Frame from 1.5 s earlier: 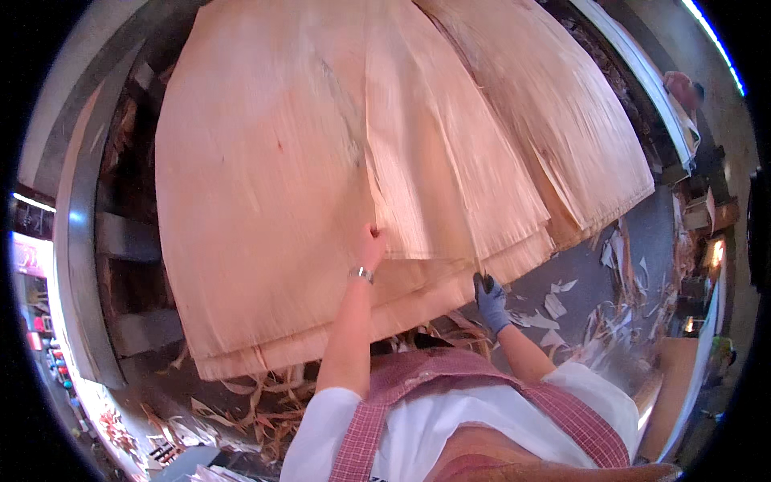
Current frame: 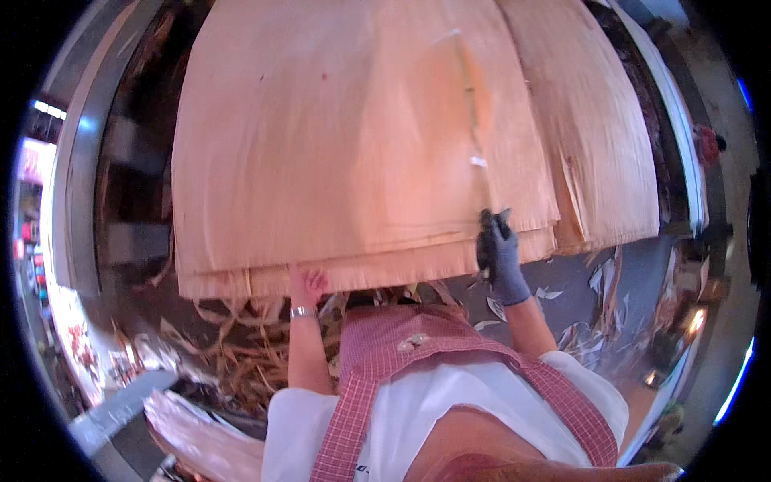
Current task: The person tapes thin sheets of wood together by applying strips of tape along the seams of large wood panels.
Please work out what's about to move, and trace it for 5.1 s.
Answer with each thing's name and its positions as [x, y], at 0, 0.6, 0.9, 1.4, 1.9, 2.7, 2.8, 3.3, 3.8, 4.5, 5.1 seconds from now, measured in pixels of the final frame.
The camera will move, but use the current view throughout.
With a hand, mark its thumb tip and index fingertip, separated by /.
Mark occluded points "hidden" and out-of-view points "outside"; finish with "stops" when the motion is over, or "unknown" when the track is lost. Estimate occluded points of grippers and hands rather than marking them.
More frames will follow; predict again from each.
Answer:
large veneer sheet: [361, 120] [320, 146] [313, 139] [313, 135] [312, 150] [330, 168] [330, 168] [320, 172] [338, 175] [303, 164] [297, 156]
long bamboo stick: [470, 108] [464, 113] [450, 106] [469, 117] [476, 119] [478, 129] [477, 129] [476, 131] [479, 132] [461, 131] [474, 131]
small utility knife: [504, 217] [496, 205] [478, 194] hidden hidden hidden hidden hidden hidden hidden hidden
left hand: [289, 262]/[307, 269] [285, 249]/[293, 255] [269, 237]/[273, 241] [257, 243]/[268, 250] [255, 239]/[260, 238] [226, 255]/[227, 257] [226, 256]/[227, 258] [202, 261]/[213, 258] [197, 257]/[202, 264] [193, 263]/[198, 269] [196, 255]/[202, 261]
right hand: [488, 215]/[490, 232] [482, 203]/[488, 219] [463, 191]/[467, 204] [476, 212]/[479, 223] [474, 206]/[479, 213] [473, 223]/[482, 229] [471, 223]/[479, 229] [474, 225]/[480, 233] [476, 226]/[485, 232] [459, 231]/[461, 228] [470, 227]/[475, 237]

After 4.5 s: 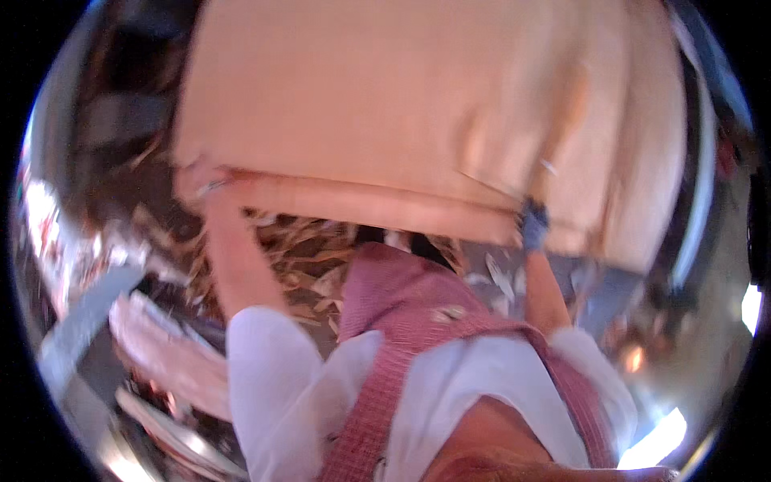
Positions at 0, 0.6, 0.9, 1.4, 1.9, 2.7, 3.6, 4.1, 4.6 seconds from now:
large veneer sheet: [398, 66] [408, 54] [425, 52] [436, 9] [456, 12] [461, 8] stops
long bamboo stick: [569, 114] [583, 123] [586, 125] [580, 116] [580, 117] [605, 193] outside outside outside
left hand: [203, 149]/[207, 157] [211, 140]/[216, 148] [230, 148]/[209, 160] [344, 157]/[317, 127] [394, 178]/[374, 138] [364, 168]/[353, 127] [383, 180]/[373, 148] [378, 187]/[373, 152] [460, 147]/[460, 157]
right hand: [526, 204]/[526, 201] [538, 206]/[537, 217] [539, 208]/[536, 220] [533, 220]/[532, 228] [529, 218]/[519, 232] [550, 282]/[549, 288] [528, 1]/[521, 16] [509, 68]/[503, 85] [475, 150]/[463, 143]

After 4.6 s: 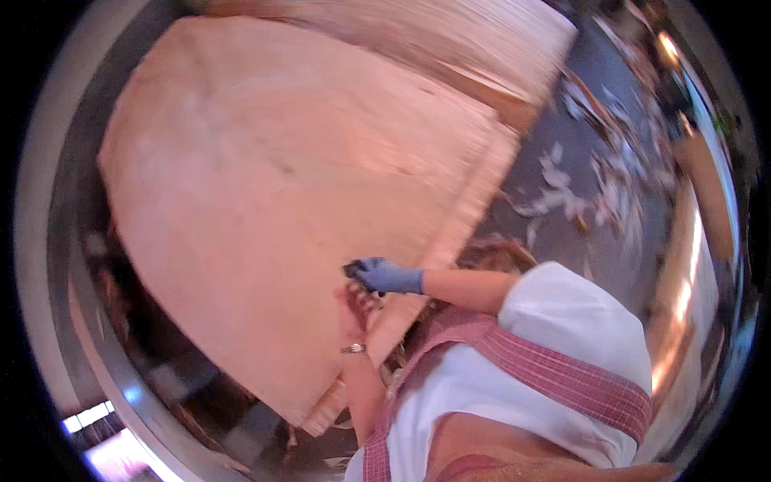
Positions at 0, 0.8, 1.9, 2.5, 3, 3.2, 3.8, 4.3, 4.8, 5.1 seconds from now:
long bamboo stick: [216, 152] [260, 159] [288, 256] [243, 435] outside outside outside outside outside outside
small utility knife: hidden [487, 148] hidden hidden hidden hidden hidden hidden hidden outside
short veneer scrap: [197, 454] [197, 454] [197, 454] [197, 454] [193, 453] [184, 439] outside outside stops
large veneer sheet with a hole: [176, 467] [176, 467] [176, 467] [176, 467] [176, 467] [176, 467] [176, 467] [176, 467] [195, 476] outside
left hand: [344, 285]/[355, 281] [350, 283]/[357, 285] [365, 317]/[371, 315] [362, 473]/[367, 468] outside outside outside outside outside outside
right hand: [356, 264]/[353, 266] [477, 144]/[476, 152] [473, 148]/[471, 151] [350, 393]/[348, 390] [226, 457]/[214, 447] [223, 461]/[219, 455] outside [218, 480]/[217, 475] outside/[212, 481] outside

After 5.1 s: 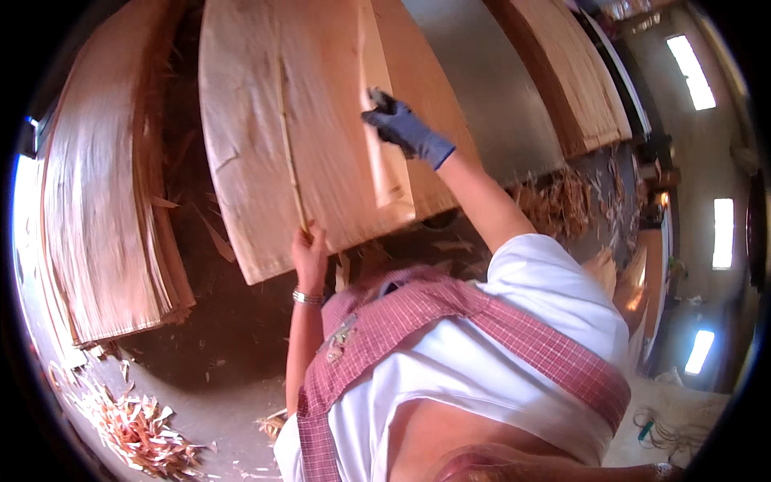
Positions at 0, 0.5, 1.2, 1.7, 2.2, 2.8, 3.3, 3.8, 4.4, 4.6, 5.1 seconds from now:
long bamboo stick: [286, 120] [296, 132] [320, 158] [549, 191] hidden hidden hidden [554, 149] [539, 101] [544, 91] hidden
small utility knife: [375, 96] [222, 147] [354, 161] [556, 167] [521, 144] [553, 148] hidden hidden hidden hidden hidden
large veneer sheet with a hole: [313, 114] [252, 127] [253, 107] [379, 91] [362, 53] [409, 52] [402, 51] [419, 64] [420, 67] [404, 66] [412, 59]
left hand: [321, 230]/[312, 222] [324, 246]/[326, 245] [268, 278]/[299, 260] [285, 337]/[282, 303] [326, 219]/[329, 214] [399, 169]/[404, 175] [394, 173]/[398, 182] [400, 176]/[402, 186] [405, 179]/[404, 187] [408, 178]/[407, 188] [383, 184]/[390, 189]
right hand: [363, 115]/[365, 97] [213, 177]/[210, 146] [332, 180]/[336, 189] [544, 175]/[537, 173] [524, 151]/[525, 142] [553, 149]/[558, 147] [518, 163]/[515, 165] [562, 173]/[563, 176] [564, 191]/[564, 197] [567, 200]/[567, 206] [497, 184]/[492, 177]

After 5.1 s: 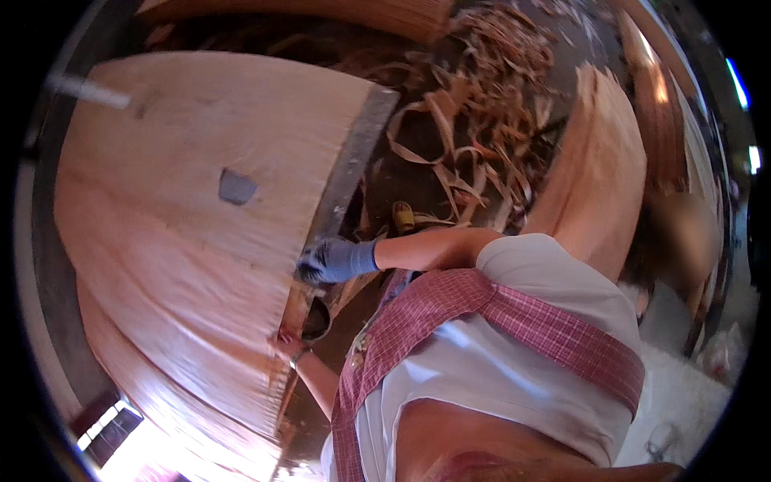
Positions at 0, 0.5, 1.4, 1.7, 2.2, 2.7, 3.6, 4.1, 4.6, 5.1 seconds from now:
long folded veneer strip: [434, 120] [434, 120] [434, 120] [437, 118] [443, 97] [384, 39] [246, 75] [261, 116] [279, 80] [207, 126]
left hand: [265, 337]/[274, 331] [300, 155]/[284, 147] [331, 106]/[312, 97] [333, 95]/[303, 96] [333, 97]/[305, 99] [346, 86]/[321, 74] [167, 77]/[158, 95] [217, 343]/[223, 372] [229, 285]/[239, 296] [143, 266]/[145, 300]
right hand: [315, 271]/[310, 260] [435, 200]/[438, 195] [457, 124]/[458, 124] [442, 128]/[442, 128] [449, 102]/[443, 97] [396, 27]/[387, 24] [385, 90]/[385, 88] [272, 73]/[272, 83] [229, 55]/[228, 50] [200, 69]/[192, 74]

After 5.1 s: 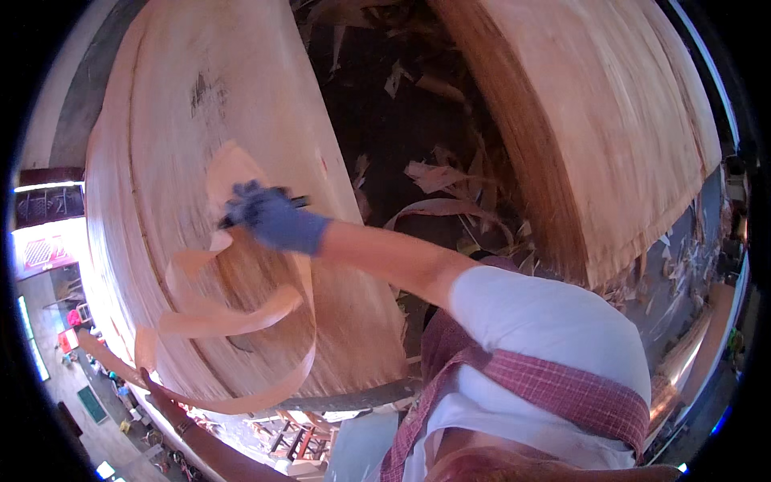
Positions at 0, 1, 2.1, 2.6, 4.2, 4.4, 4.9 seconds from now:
small utility knife: [293, 201] hidden [380, 0] outside [179, 57] [205, 44] [234, 28]
long folded veneer strip: [241, 259] hidden [250, 255] [256, 266] stops
long narrow veneer strip: [440, 207] [425, 201] [352, 42] outside [163, 128] [195, 104] [209, 89]
left hand: [141, 360]/[136, 362] [241, 166]/[227, 168] [263, 183]/[241, 169] [344, 102]/[311, 95] [189, 195]/[186, 192] [210, 178]/[208, 174] [222, 163]/[216, 165]
right hand: [256, 208]/[244, 201] [445, 217]/[443, 210] outside outside [181, 67]/[175, 77] [207, 52]/[202, 62] [237, 38]/[230, 49]

